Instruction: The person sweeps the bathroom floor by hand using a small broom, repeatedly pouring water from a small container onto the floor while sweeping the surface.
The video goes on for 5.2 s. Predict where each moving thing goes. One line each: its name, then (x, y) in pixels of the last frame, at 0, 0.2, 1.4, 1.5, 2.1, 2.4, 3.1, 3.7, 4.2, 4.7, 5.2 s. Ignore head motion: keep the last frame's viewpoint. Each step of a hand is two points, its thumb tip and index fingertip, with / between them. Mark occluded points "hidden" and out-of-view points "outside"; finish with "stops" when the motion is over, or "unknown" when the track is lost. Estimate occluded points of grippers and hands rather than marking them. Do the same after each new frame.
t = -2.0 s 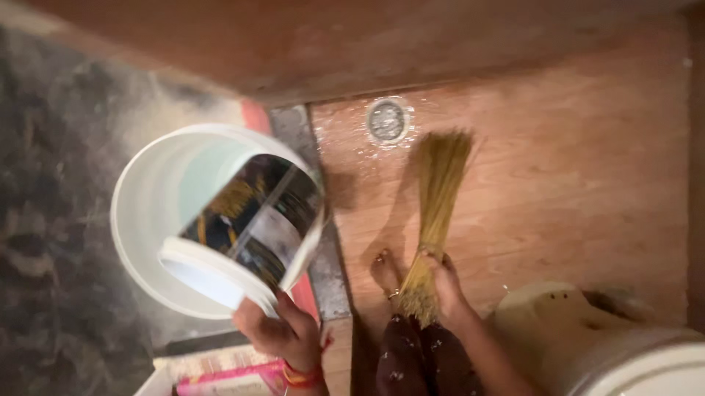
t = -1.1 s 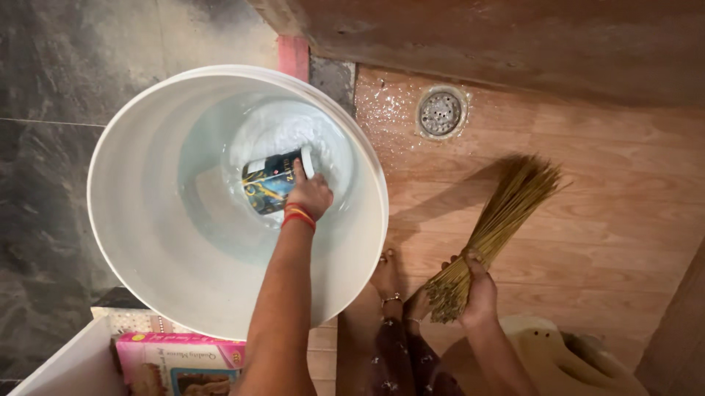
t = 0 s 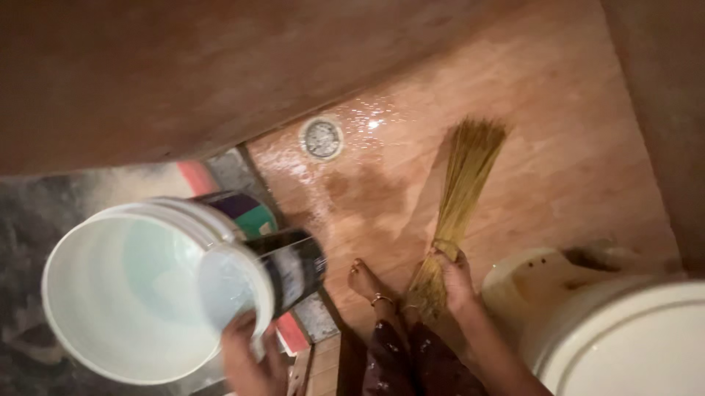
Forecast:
small white plastic tub with dark label: (262, 279) (354, 230) (404, 186) (412, 169) (678, 184) (554, 170) (462, 178) (437, 211) (407, 218) (406, 212) (409, 206)
straw hand broom: (456, 215) (486, 221) (513, 226) (512, 222) (502, 234) (561, 227) (550, 244) (536, 266) (533, 245) (448, 194) (460, 186)
left hand: (274, 325)/(265, 317) (357, 260)/(352, 254) (413, 191)/(406, 184) (425, 173)/(418, 165) (647, 220)/(645, 209) (532, 206)/(533, 198) (457, 205)/(456, 195) (436, 240)/(435, 234) (410, 243)/(407, 239) (414, 237)/(411, 234) (419, 230)/(413, 227)
right hand: (433, 253)/(437, 244) (453, 263)/(462, 257) (477, 256)/(483, 251) (478, 259)/(486, 253) (476, 257)/(484, 248) (520, 251)/(526, 249) (512, 264)/(515, 261) (489, 279)/(500, 269) (485, 282)/(501, 267) (455, 273)/(458, 253) (449, 245)/(456, 226)

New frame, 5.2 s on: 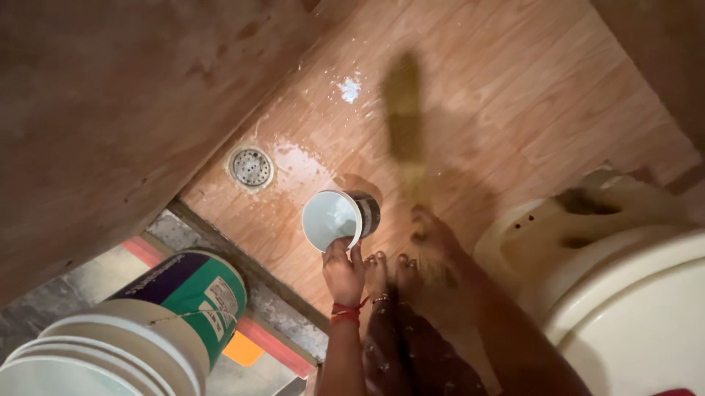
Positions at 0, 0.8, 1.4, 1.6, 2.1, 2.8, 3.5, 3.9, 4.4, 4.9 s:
small white plastic tub with dark label: (340, 220) (348, 170) (342, 146) (344, 141) (329, 150) (345, 145) (359, 106) (351, 97) (342, 120) (393, 92)
straw hand broom: (411, 165) (398, 131) (448, 79) (472, 29) (372, 103) (474, 76) (442, 102) (480, 29) (395, 89) (524, 142)
left hand: (357, 244)/(352, 242) (362, 197)/(357, 192) (353, 172)/(349, 166) (354, 171)/(350, 164) (346, 175)/(336, 164) (356, 175)/(345, 160) (372, 137)/(367, 126) (365, 128)/(356, 112) (355, 149)/(344, 135) (397, 132)/(389, 116)
right hand: (416, 233)/(419, 210) (416, 213)/(416, 191) (427, 153)/(434, 133) (476, 106)/(473, 89) (396, 180)/(388, 161) (428, 144)/(440, 121) (428, 170)/(432, 143) (483, 110)/(491, 76) (431, 145)/(425, 116) (466, 162)/(487, 142)

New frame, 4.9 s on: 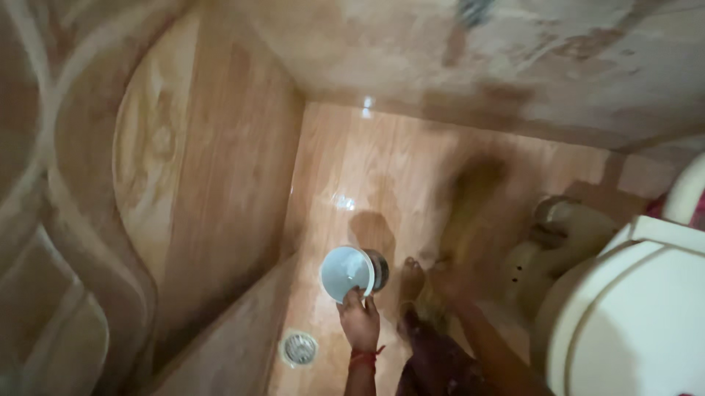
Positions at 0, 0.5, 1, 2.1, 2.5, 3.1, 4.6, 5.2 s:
small white plastic tub with dark label: (352, 274) (381, 238) (381, 226) (508, 183) (491, 193) (493, 170) (557, 194) (510, 218)
straw hand broom: (458, 240) (472, 237) (487, 233) (497, 247) (479, 241) (460, 201) (471, 196) (409, 283)
left hand: (369, 297)/(359, 289) (388, 267)/(383, 260) (410, 237)/(414, 228) (487, 219)/(498, 191) (474, 201)/(473, 198) (471, 182)/(473, 180) (521, 200)/(529, 195) (489, 208)/(495, 210)

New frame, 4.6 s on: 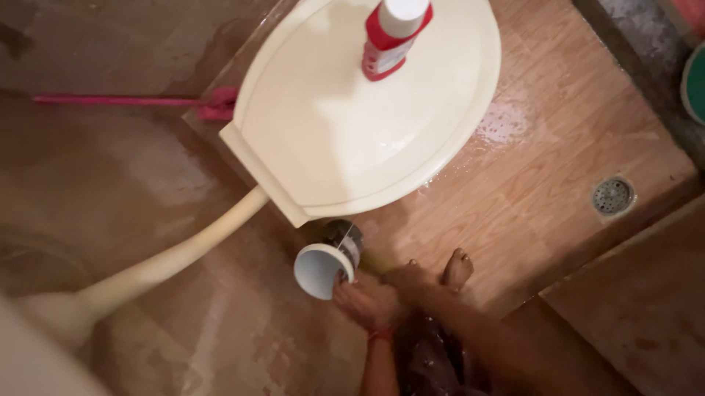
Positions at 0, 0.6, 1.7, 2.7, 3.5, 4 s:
small white plastic tub with dark label: (328, 261) (365, 242) (400, 229) (414, 226) (439, 199) (467, 169)
straw hand broom: (374, 262) (470, 213) (567, 209) (512, 163) (475, 156) (504, 171)
left hand: (358, 280)/(349, 275) (378, 268)/(372, 260) (412, 260)/(409, 248) (426, 257)/(423, 249) (445, 226)/(444, 220) (472, 201)/(472, 194)
right hand: (432, 266)/(420, 251) (484, 267)/(474, 251) (554, 259)/(540, 242) (519, 222)/(510, 199) (491, 196)/(485, 184) (507, 231)/(508, 218)

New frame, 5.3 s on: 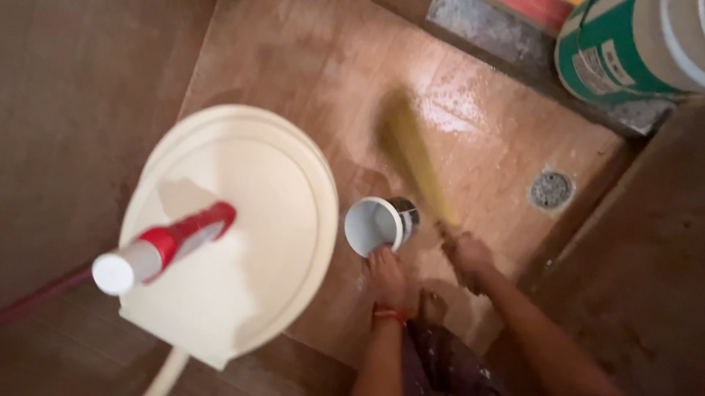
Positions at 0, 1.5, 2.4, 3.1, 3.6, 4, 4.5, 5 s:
small white plastic tub with dark label: (380, 225) outside (573, 38) (615, 63) outside outside (207, 93) outside
straw hand broom: (430, 189) (452, 105) (517, 185) (515, 180) (494, 161) (468, 157) (386, 134) (382, 119)
left hand: (396, 257)/(393, 253) (597, 57)/(621, 35) (586, 81)/(579, 82) (614, 86)/(606, 79) outside (524, 50)/(542, 31) (211, 60)/(207, 50) (70, 5)/outside
right hand: (447, 250)/(444, 230) (490, 206)/(484, 182) (531, 215)/(516, 196) (531, 209)/(514, 190) (518, 225)/(504, 202) (487, 204)/(472, 178) (433, 194)/(418, 167) (424, 188)/(415, 166)

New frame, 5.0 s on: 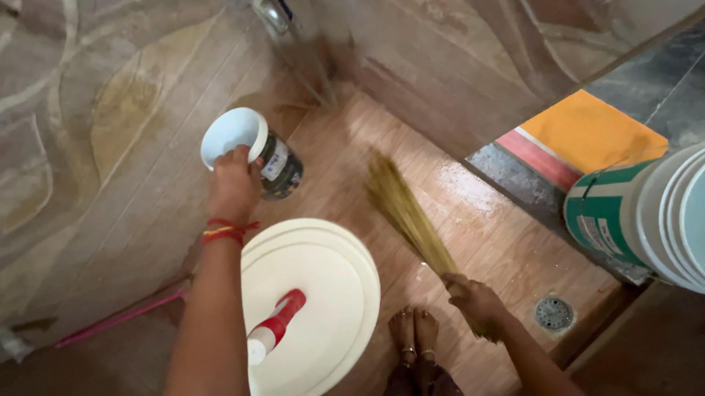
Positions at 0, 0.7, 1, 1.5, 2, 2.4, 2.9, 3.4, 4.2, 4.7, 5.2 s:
small white plastic tub with dark label: (252, 154) (369, 209) (387, 216) (357, 183) (173, 244) (187, 285) (186, 300) (215, 293) (129, 269) (162, 263) (199, 228)
straw hand broom: (427, 242) (445, 234) (450, 244) (426, 226) (348, 192) (265, 210) (271, 188) (275, 190) (270, 259) (357, 183) (341, 204)
left hand: (259, 160)/(249, 153) (382, 216)/(371, 216) (379, 205)/(370, 206) (367, 195)/(361, 191) (188, 275)/(187, 261) (195, 302)/(206, 292) (197, 322)/(207, 303) (237, 299)/(239, 293) (144, 290)/(138, 275) (173, 282)/(172, 268) (203, 253)/(204, 241)
right hand: (453, 304)/(447, 283) (451, 283)/(452, 259) (458, 293)/(459, 270) (441, 257)/(430, 252) (398, 207)/(385, 197) (280, 208)/(276, 213) (282, 184)/(280, 191) (287, 186)/(283, 192) (284, 249)/(287, 241) (381, 186)/(366, 178) (368, 198)/(371, 197)

